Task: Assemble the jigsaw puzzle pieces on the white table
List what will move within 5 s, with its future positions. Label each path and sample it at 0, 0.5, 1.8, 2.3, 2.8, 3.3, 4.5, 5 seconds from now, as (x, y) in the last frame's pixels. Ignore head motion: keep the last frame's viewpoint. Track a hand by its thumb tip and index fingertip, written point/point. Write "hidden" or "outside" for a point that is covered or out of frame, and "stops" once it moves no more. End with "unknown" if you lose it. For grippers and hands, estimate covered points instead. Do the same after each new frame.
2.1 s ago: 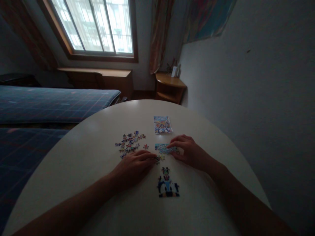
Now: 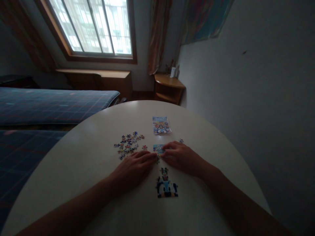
left hand: (151, 166)/(160, 161) (140, 152)/(144, 147) (141, 157)/(144, 151) (138, 150)/(138, 151) (137, 150)/(138, 151) (138, 150)/(138, 152) (137, 151)/(138, 154) (139, 154)/(140, 157)
right hand: (165, 159)/(162, 158) (168, 157)/(162, 151) (187, 149)/(186, 146) (189, 149)/(187, 148) (189, 151)/(188, 150) (188, 151)/(188, 150) (187, 152)/(185, 151) (185, 145)/(181, 144)

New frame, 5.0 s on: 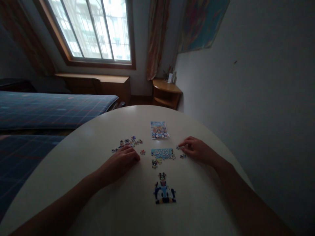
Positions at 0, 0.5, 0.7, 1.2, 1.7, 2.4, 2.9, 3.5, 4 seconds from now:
left hand: (137, 159)/(138, 162) (137, 161)/(138, 162) (129, 149)/(130, 149) (125, 144)/(128, 139) (123, 145)/(126, 145) (134, 149)/(134, 146) (135, 153)/(137, 152) stops

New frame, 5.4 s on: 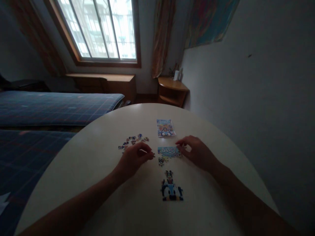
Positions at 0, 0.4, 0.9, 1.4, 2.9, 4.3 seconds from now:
blue jigsaw edge piece: (152, 153) (158, 156) (159, 154) (159, 155) (160, 155) (157, 154)
left hand: (152, 155)/(149, 153) (157, 157)/(155, 155) (154, 160)/(160, 157) (156, 162)/(163, 158) (155, 164)/(163, 157) (143, 151)/(147, 144)
right hand: (178, 147)/(176, 145) (161, 159)/(161, 157) (163, 158)/(162, 153) (164, 158)/(162, 154) (167, 160)/(161, 156) (173, 158)/(164, 154)

